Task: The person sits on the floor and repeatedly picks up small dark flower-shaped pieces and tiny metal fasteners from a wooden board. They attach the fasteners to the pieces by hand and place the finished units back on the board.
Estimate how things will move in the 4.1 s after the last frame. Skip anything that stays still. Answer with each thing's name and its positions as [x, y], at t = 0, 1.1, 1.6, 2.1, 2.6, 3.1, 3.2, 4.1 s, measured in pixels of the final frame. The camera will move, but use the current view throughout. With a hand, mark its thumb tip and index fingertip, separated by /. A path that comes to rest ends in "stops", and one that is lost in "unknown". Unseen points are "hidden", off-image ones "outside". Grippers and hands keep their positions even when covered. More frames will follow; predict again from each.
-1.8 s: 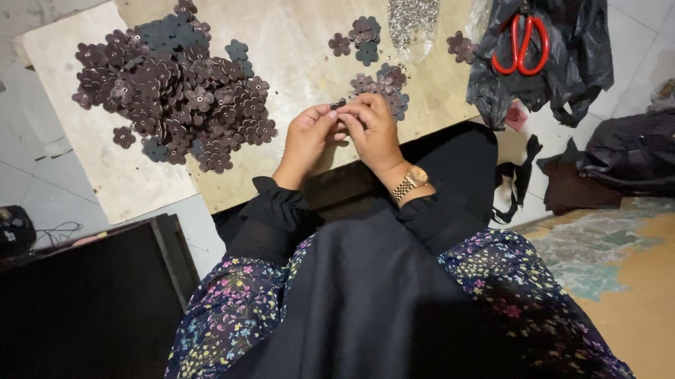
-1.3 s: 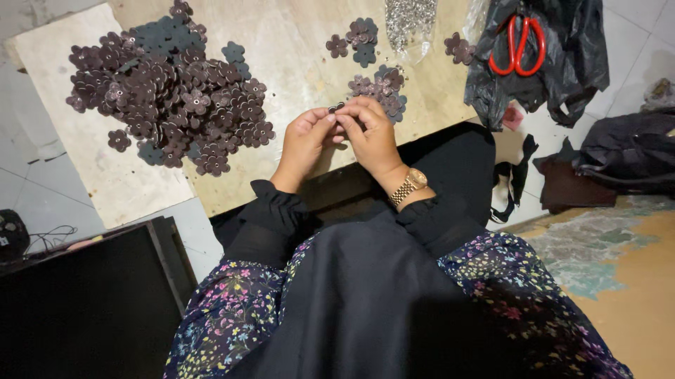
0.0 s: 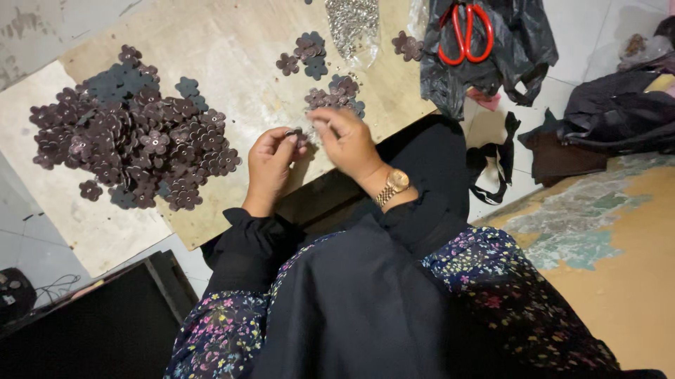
dark brown flower-shaped piece: [288, 64] [288, 64] [287, 64] [287, 96] [303, 120] [308, 131] [308, 133] [229, 159]
left hand: [293, 139]/[295, 133] [194, 122]/[173, 106] [288, 71]/[271, 60] [287, 104]/[282, 96] [297, 131]/[305, 124] [304, 143]/[312, 138] [306, 146]/[310, 139] [234, 167]/[225, 159]
right hand: [319, 124]/[312, 116] [356, 54]/[359, 49] [374, 57]/[374, 49] [368, 78]/[366, 73] [309, 130]/[314, 123] [312, 134]/[321, 121] [313, 138]/[325, 123] [367, 53]/[360, 45]

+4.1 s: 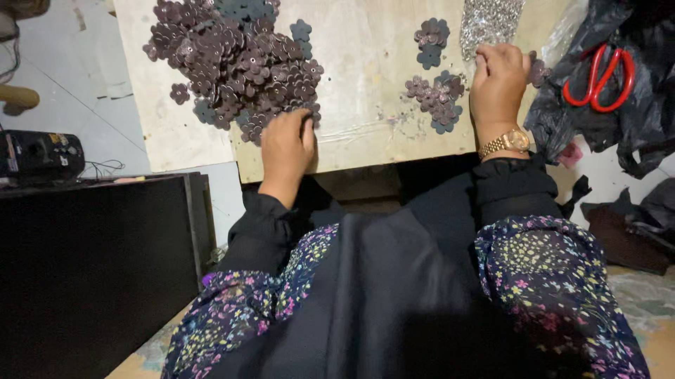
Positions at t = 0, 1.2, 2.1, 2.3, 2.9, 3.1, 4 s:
dark brown flower-shaped piece: hidden [398, 89] [406, 100] [402, 99] [385, 103] [394, 107] [329, 88]
left hand: [310, 123]/[305, 112] [393, 89]/[393, 83] [397, 108]/[401, 106] [395, 106]/[400, 103] [382, 105]/[384, 98] [388, 108]/[391, 102] [431, 65]/[412, 55]
right hand: [481, 61]/[479, 50] [487, 67]/[486, 60] [408, 108]/[422, 96] [403, 108]/[413, 95] [466, 88]/[466, 78] [487, 72]/[491, 56] [490, 64]/[493, 61]

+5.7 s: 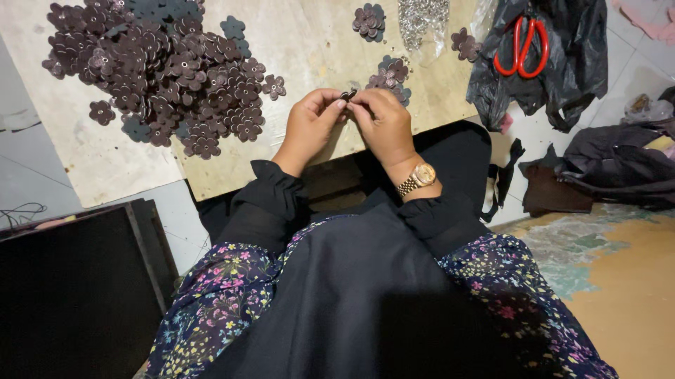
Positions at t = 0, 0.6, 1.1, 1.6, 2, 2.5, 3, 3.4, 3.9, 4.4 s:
brown and teal flower-shaped piece: [347, 96] [349, 101] [354, 104] [349, 101] [353, 101] [341, 100] [271, 62] [278, 62] stops
dark brown flower-shaped piece: hidden hidden hidden hidden hidden hidden hidden [356, 20] [339, 57] [355, 78]
left hand: [341, 102]/[345, 98] [340, 106]/[345, 101] [344, 110]/[349, 103] [343, 106]/[346, 101] [343, 106]/[345, 103] [338, 101]/[339, 96] [262, 57]/[261, 45] [364, 31]/[357, 8] [346, 60]/[337, 47] [345, 90]/[347, 82]
right hand: [353, 103]/[357, 100] [351, 108]/[356, 96] [356, 107]/[355, 101] [355, 107]/[355, 102] [355, 104]/[357, 98] [426, 62]/[432, 55] [433, 59]/[439, 56] [431, 62]/[432, 55] [439, 59]/[442, 55] [365, 94]/[362, 85]

